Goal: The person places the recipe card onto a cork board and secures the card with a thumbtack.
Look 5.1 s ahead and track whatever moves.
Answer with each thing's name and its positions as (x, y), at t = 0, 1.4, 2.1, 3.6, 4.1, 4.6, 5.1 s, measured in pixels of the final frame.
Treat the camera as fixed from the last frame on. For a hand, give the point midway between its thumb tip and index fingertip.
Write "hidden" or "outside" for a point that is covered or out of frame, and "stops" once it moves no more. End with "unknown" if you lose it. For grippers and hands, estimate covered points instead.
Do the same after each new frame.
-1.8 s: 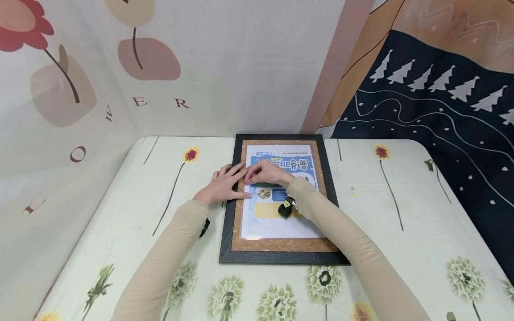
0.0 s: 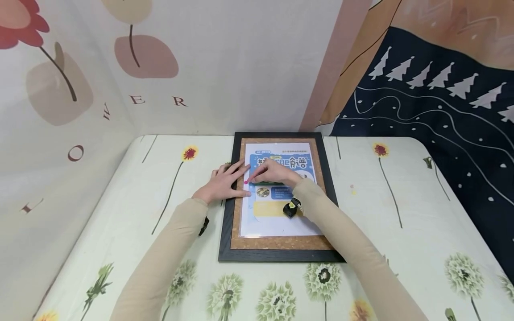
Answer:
right hand: (243, 181) (276, 180) (295, 178) (337, 178) (345, 179) (345, 184) (344, 185)

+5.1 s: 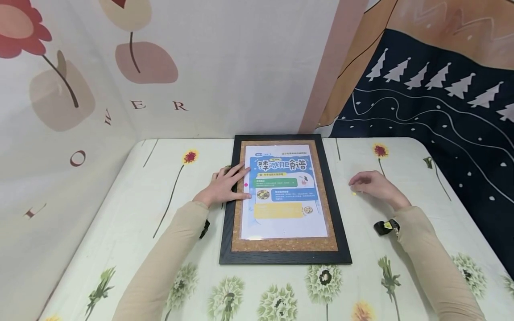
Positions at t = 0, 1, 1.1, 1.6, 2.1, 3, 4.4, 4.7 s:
pale pink thumbtack: (352, 186) (351, 185) (350, 185) (344, 182) (335, 182) (325, 181) (316, 184) (316, 184)
right hand: (344, 186) (345, 183) (345, 183) (338, 181) (330, 181) (318, 180) (309, 184) (309, 185)

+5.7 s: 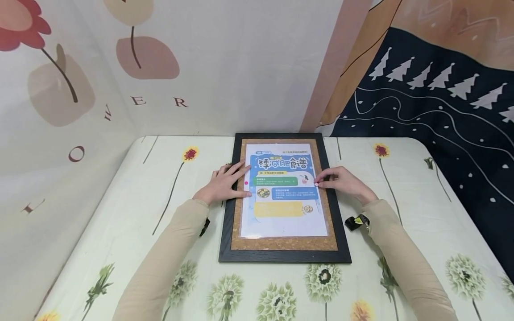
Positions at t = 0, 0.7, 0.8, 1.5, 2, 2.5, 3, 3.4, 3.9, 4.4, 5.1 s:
right hand: (310, 183) (310, 183) (311, 183) (310, 184) (310, 185) (310, 185) (310, 184) (313, 183) (324, 182) (334, 184) (347, 187)

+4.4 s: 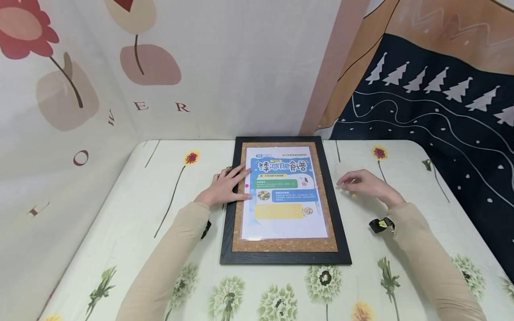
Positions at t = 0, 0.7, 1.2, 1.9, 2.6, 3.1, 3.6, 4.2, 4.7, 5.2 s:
yellow thumbtack: (353, 195) (353, 195) (353, 195) (349, 195) (346, 191) (344, 186) (340, 182) (325, 178) (315, 180) (309, 185)
right hand: (334, 186) (346, 189) (348, 194) (343, 194) (339, 191) (337, 186) (331, 181) (316, 177) (306, 179) (302, 185)

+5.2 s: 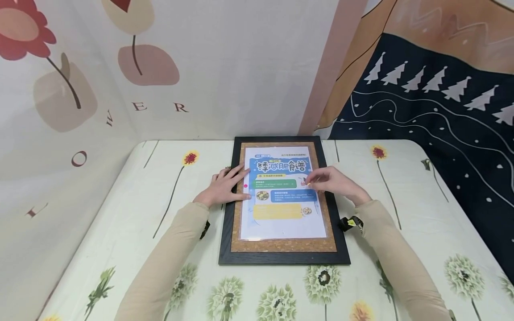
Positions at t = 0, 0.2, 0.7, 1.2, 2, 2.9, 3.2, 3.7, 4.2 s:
yellow thumbtack: (308, 185) (305, 188) (297, 196) (286, 207) (283, 225) (283, 230) stops
right hand: (301, 185) (299, 188) (289, 196) (279, 206) (275, 229) stops

